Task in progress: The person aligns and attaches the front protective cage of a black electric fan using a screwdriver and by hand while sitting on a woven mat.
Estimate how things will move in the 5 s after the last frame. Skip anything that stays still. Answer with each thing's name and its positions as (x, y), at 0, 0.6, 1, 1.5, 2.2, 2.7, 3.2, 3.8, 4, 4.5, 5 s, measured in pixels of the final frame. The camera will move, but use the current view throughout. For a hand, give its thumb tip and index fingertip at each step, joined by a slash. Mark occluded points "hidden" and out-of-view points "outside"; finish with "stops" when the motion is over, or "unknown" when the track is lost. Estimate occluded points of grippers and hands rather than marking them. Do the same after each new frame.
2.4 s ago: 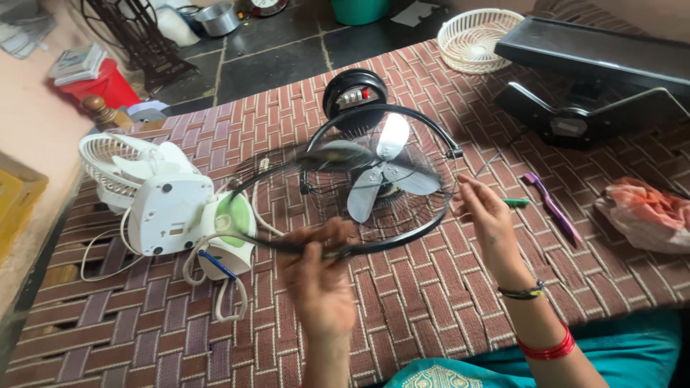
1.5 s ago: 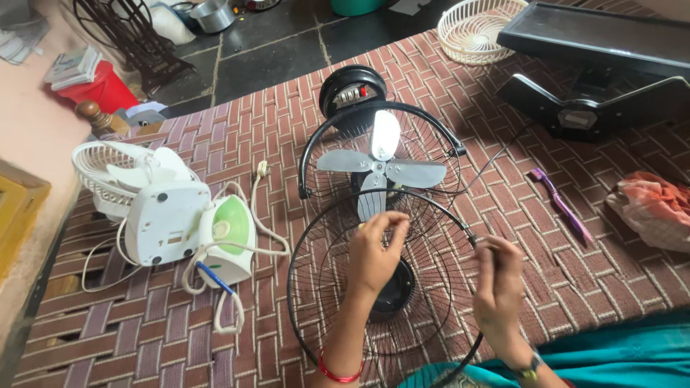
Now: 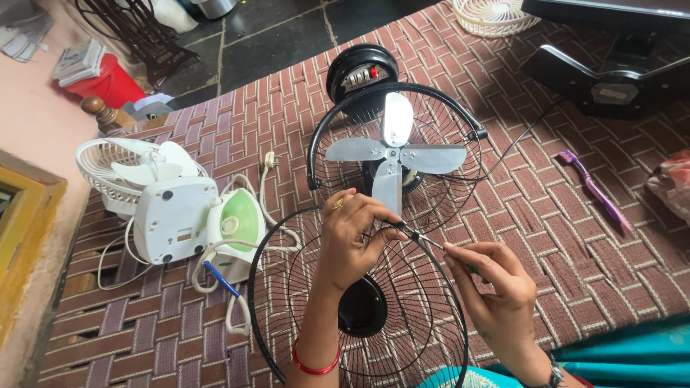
black wire front fan cage: (361, 306) (363, 304) (364, 304) (372, 313) (334, 324) (339, 340) (345, 328) (337, 306) (325, 300) (313, 289) (302, 277)
black fan cage rim ring: (358, 307) (359, 305) (360, 305) (368, 312) (328, 286) (330, 286) (334, 269) (326, 245) (310, 237) (291, 224) (285, 218)
green-handled screwdriver: (457, 259) (461, 263) (464, 269) (461, 254) (403, 282) (397, 273) (390, 261) (388, 241) (356, 225) (327, 203) (323, 197)
left hand: (402, 230)/(393, 222) (404, 231)/(396, 222) (404, 232)/(398, 223) (423, 255)/(409, 230) (311, 331)/(318, 275) (310, 281)/(314, 262) (319, 268)/(324, 250) (306, 240)/(309, 226) (291, 231)/(292, 218) (269, 224)/(269, 210) (266, 218)/(268, 202)
right hand: (450, 262)/(451, 242) (455, 266)/(453, 245) (454, 270)/(453, 250) (451, 271)/(436, 249) (401, 291)/(390, 256) (407, 280)/(406, 260) (402, 267)/(398, 246) (387, 247)/(390, 229) (368, 238)/(369, 227) (338, 207)/(338, 190) (341, 208)/(328, 185)

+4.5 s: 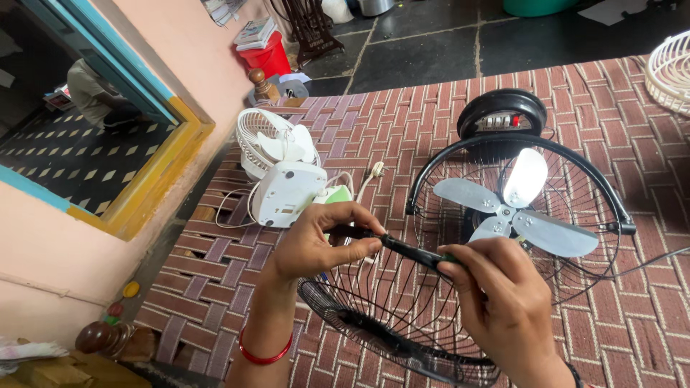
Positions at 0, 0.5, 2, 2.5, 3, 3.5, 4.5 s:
black wire front fan cage: (394, 327) (386, 310) (393, 329) (404, 337) (414, 336) (406, 334) (408, 326)
black fan cage rim ring: (392, 257) (388, 247) (398, 269) (412, 276) (411, 270) stops
green-handled screwdriver: (442, 259) (436, 251) (469, 280) (488, 327) (512, 265) (470, 273) (463, 271)
left hand: (373, 248)/(377, 236) (372, 241)/(377, 226) (386, 265)/(383, 252) (400, 275)/(401, 257) (389, 265)/(384, 257) (389, 261)/(387, 249) (388, 262)/(386, 248)
right hand: (446, 261)/(452, 247) (445, 261)/(441, 234) (484, 278)/(475, 267) (450, 291)/(456, 267) (521, 275)/(508, 249) (483, 288)/(474, 260) (473, 284)/(468, 259)

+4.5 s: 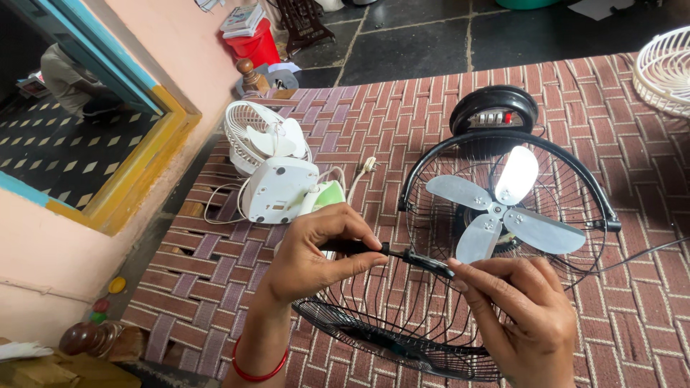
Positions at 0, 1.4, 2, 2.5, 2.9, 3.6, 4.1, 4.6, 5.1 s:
black wire front fan cage: (397, 329) (395, 330) (393, 328) (394, 328) (394, 329) (398, 328) (399, 326) (402, 322) (396, 308)
green-handled screwdriver: (453, 272) (459, 276) (447, 267) (453, 273) (459, 275) (463, 259) (479, 269) (503, 261) (597, 299)
left hand: (377, 263)/(375, 248) (381, 267)/(387, 245) (383, 259)/(386, 247) (384, 260)/(384, 248) (387, 259)/(387, 248) (383, 261)/(386, 248) (382, 270)/(385, 247) (322, 266)/(326, 251) (282, 257)/(295, 253)
right hand: (463, 285)/(458, 260) (451, 291)/(459, 261) (456, 279)/(448, 251) (444, 288)/(447, 260) (439, 289)/(452, 245) (449, 280)/(466, 253) (456, 280)/(468, 265) (492, 271)/(498, 259) (589, 293)/(592, 293)

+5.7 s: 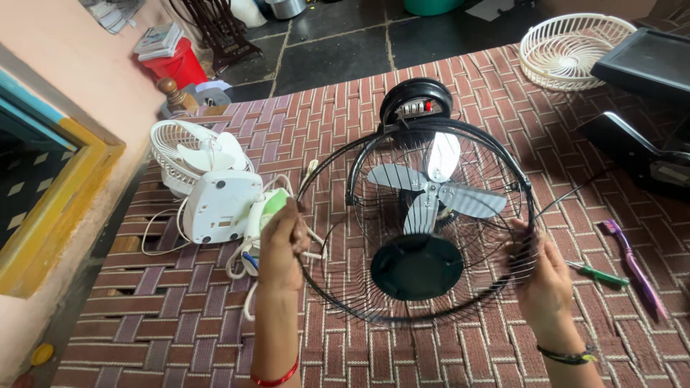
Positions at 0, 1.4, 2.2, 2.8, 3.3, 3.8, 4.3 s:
black wire front fan cage: (416, 250) (432, 181) (433, 182) (429, 190) (435, 185) stops
black fan cage rim ring: (414, 222) (433, 190) stops
left hand: (288, 207)/(306, 217) (350, 192)/(347, 192) (354, 202)/(351, 198) (350, 214)/(350, 211) (355, 205)/(353, 201) stops
right hand: (539, 241)/(511, 229) (510, 174)/(517, 175) (511, 187)/(517, 181) (506, 192)/(514, 183) (527, 190)/(523, 181) (520, 201)/(521, 186) (523, 200)/(525, 183)

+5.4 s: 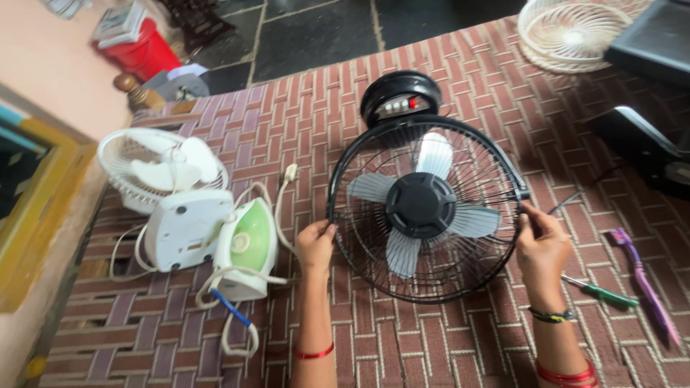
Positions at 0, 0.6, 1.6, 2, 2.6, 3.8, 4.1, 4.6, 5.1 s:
left hand: (332, 227)/(330, 220) (337, 224)/(338, 226) (333, 233)/(340, 240) (391, 304)/(393, 304) (410, 305)/(406, 306) (407, 303)/(411, 310) (359, 230)/(365, 228) (372, 149)/(362, 146) (367, 180)/(347, 164)
right hand: (523, 215)/(524, 204) (528, 217)/(528, 207) (526, 211)/(520, 211) (522, 209)/(518, 211) (529, 211)/(520, 216) (485, 288)/(483, 287) (488, 285)/(486, 285) (493, 289)/(490, 281) (512, 263)/(509, 253)

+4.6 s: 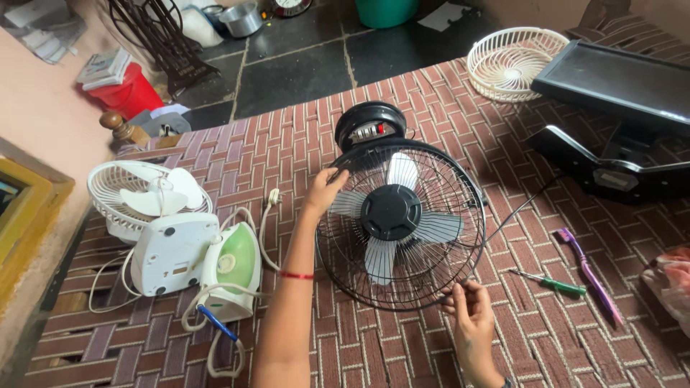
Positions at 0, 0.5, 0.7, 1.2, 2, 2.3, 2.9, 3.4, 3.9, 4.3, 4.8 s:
black fan cage rim ring: (400, 226) (404, 224) (413, 228) (401, 223) (405, 221) (411, 216) (398, 238) (265, 349) (242, 364) stops
left hand: (347, 172)/(338, 171) (343, 198)/(324, 186) (309, 191)/(309, 185) (324, 191)/(326, 198) (331, 189)/(325, 189) (327, 185)/(325, 180) (270, 228)/(268, 210) (160, 376)/(165, 370) (132, 371)/(111, 371) (316, 270)/(321, 255) (303, 205)/(319, 203)
right hand: (458, 290)/(456, 284) (470, 262)/(467, 254) (501, 250)/(496, 236) (476, 241)/(476, 223) (482, 239)/(481, 221) (493, 244)/(492, 222) (516, 236)/(480, 229) (501, 237)/(484, 228) (507, 234)/(489, 224) (515, 228)/(497, 219) (513, 212)/(495, 202)

